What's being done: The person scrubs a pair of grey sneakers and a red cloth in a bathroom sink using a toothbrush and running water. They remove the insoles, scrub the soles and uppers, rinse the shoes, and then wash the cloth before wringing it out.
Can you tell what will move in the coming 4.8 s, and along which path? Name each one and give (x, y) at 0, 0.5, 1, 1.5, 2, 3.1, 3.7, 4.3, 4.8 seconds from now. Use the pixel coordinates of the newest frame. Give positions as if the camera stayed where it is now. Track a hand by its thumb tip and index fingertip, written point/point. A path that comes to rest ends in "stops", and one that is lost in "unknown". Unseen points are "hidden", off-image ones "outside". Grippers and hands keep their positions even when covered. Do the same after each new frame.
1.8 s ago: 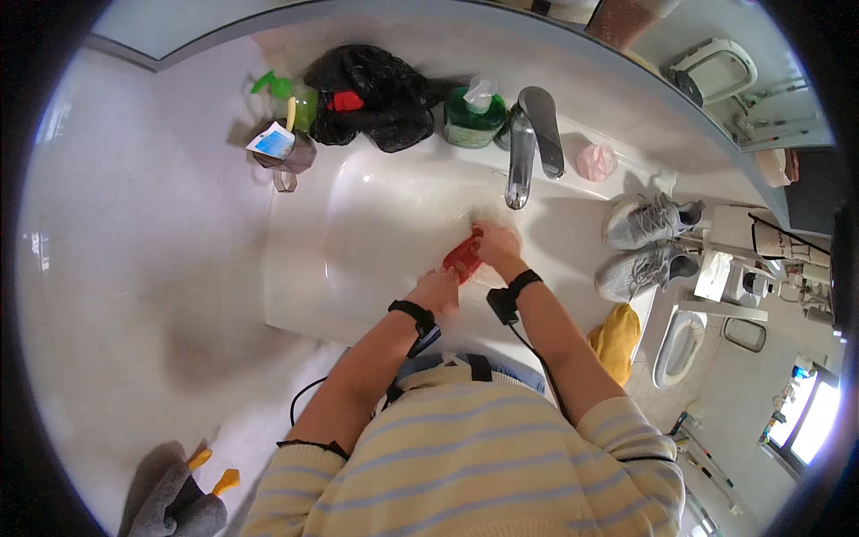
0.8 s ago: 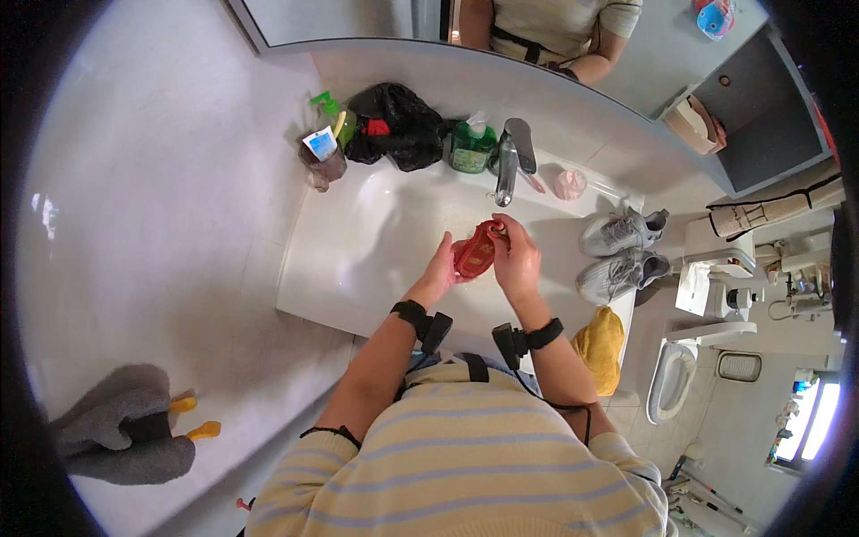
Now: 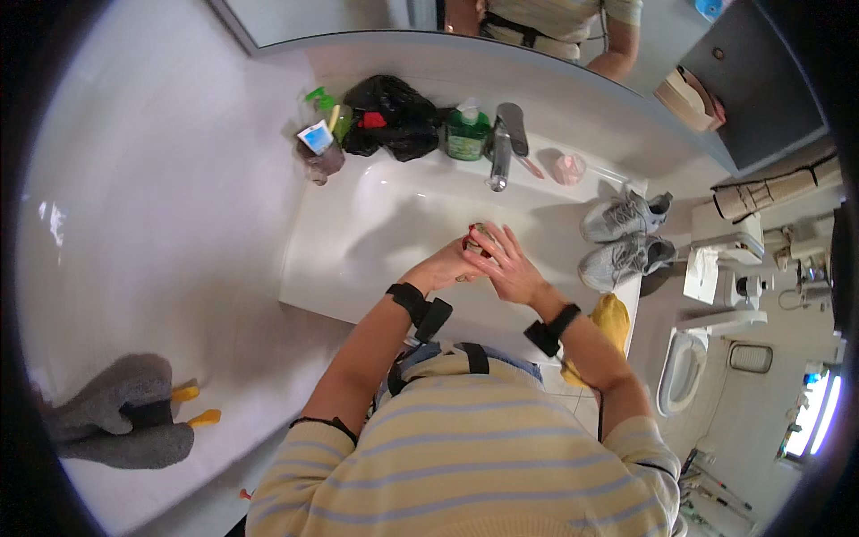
red patterned cloth: (475, 244) (465, 236) (472, 233) (479, 231) (486, 229) (471, 224) (491, 214) (479, 222) (506, 212)
left hand: (489, 268)/(487, 258) (477, 272)/(469, 263) (470, 235)/(472, 222) (473, 232)/(465, 214) (488, 244)/(486, 226) (470, 212)/(477, 202) (482, 189)/(501, 198) (480, 220)/(475, 206) (500, 212)/(498, 206)
right hand: (494, 268)/(471, 248) (470, 247)/(466, 237) (478, 234)/(469, 212) (480, 233)/(473, 215) (508, 217)/(505, 196) (478, 204)/(475, 202) (490, 224)/(500, 199) (491, 196)/(480, 199) (520, 204)/(519, 196)

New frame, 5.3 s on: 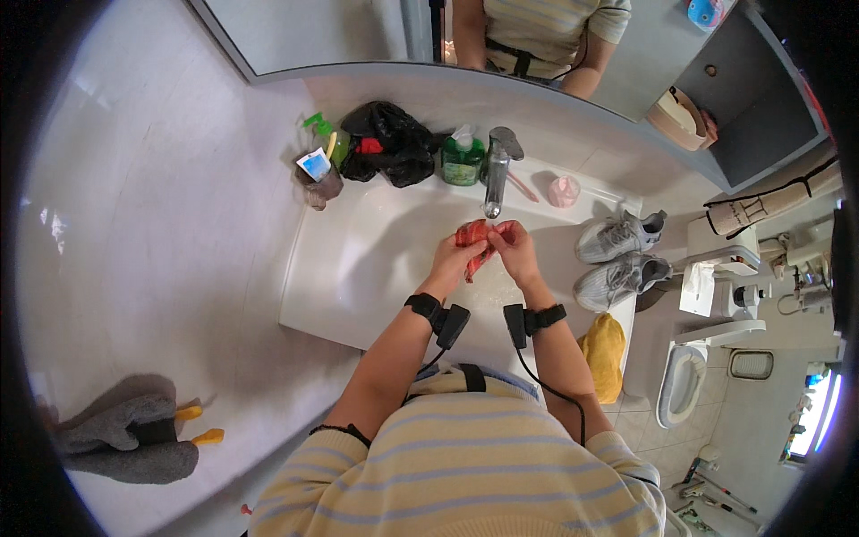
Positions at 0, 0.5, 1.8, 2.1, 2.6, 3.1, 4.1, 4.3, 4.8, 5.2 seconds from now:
red patterned cloth: (475, 246) (496, 258) (461, 229) (479, 239) (472, 242) (442, 242) (461, 262) (452, 251) (451, 265) (449, 261)
left hand: (482, 240)/(484, 232) (488, 231)/(497, 227) (447, 214)/(460, 211) (462, 221)/(474, 219) (463, 232)/(470, 227) (425, 236)/(439, 228) (463, 277)/(459, 247) (453, 272)/(459, 259) (444, 257)/(461, 256) (452, 266)/(456, 264)
right hand: (491, 233)/(494, 232) (502, 229)/(505, 228) (478, 250)/(481, 242) (486, 258)/(487, 242) (522, 193)/(540, 158) (469, 264)/(484, 218) (475, 255)/(471, 243) (463, 261)/(467, 241) (464, 278)/(461, 264) (474, 288)/(455, 271)

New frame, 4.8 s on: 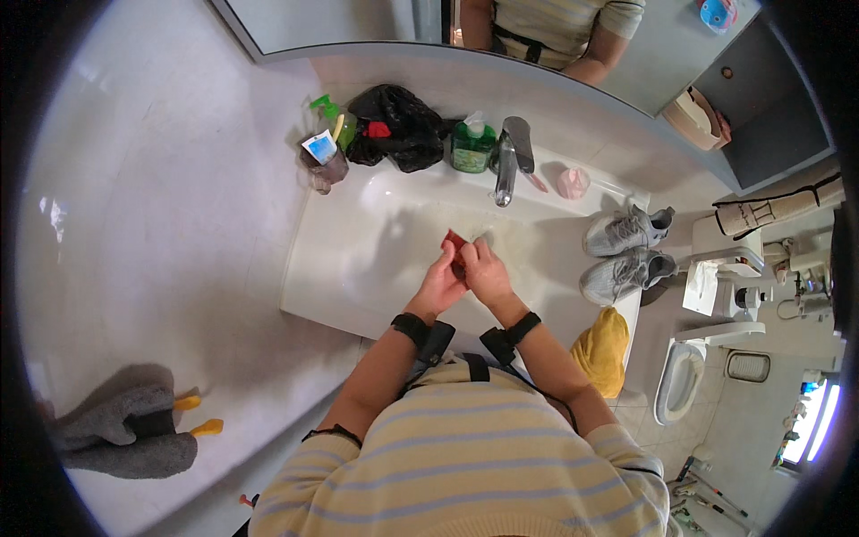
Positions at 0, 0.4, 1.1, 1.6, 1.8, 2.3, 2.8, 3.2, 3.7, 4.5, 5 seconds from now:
red patterned cloth: (456, 252) (455, 249) (455, 256) (456, 249) (460, 252) (453, 266) (450, 259) (448, 254) (446, 248) (411, 263) (427, 252)
left hand: (449, 244)/(467, 244) (458, 253)/(461, 251) (457, 285)/(453, 276) (460, 267)/(456, 258) (459, 259)/(451, 250) (452, 287)/(444, 277) (460, 285)/(452, 279) (458, 274)/(450, 273) (450, 265)/(446, 253) (422, 285)/(415, 255) (442, 274)/(437, 270)
right hand: (469, 266)/(467, 252) (479, 277)/(461, 259) (460, 263)/(455, 252) (467, 259)/(465, 255) (471, 254)/(465, 248) (459, 262)/(443, 248) (452, 267)/(453, 260) (457, 255)/(458, 249) (461, 252)/(450, 233) (484, 265)/(481, 245) (471, 261)/(460, 239)

